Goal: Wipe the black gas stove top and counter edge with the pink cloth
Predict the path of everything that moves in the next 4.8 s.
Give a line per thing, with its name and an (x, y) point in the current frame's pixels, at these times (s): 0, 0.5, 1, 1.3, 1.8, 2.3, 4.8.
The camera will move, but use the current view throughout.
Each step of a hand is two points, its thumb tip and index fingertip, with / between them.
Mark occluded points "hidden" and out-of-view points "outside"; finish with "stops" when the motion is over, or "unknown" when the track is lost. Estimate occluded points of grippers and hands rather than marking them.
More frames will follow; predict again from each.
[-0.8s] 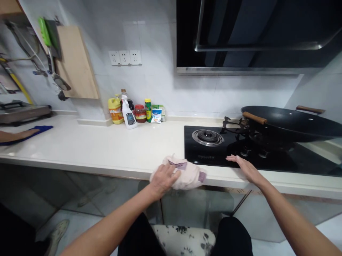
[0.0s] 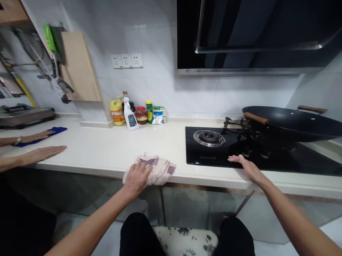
pink cloth with purple trim: (151, 171) (205, 174) (230, 172) (216, 170) (198, 167) (254, 169) (191, 165)
left hand: (145, 178)/(151, 168) (204, 176)/(208, 172) (221, 187)/(227, 172) (200, 181)/(208, 170) (187, 177)/(191, 170) (244, 178)/(246, 175) (190, 174)/(189, 172)
right hand: (238, 156)/(228, 161) (239, 156)/(229, 159) (230, 190)/(228, 171) (209, 189)/(208, 168) (192, 180)/(190, 171) (253, 186)/(250, 173) (191, 175)/(189, 168)

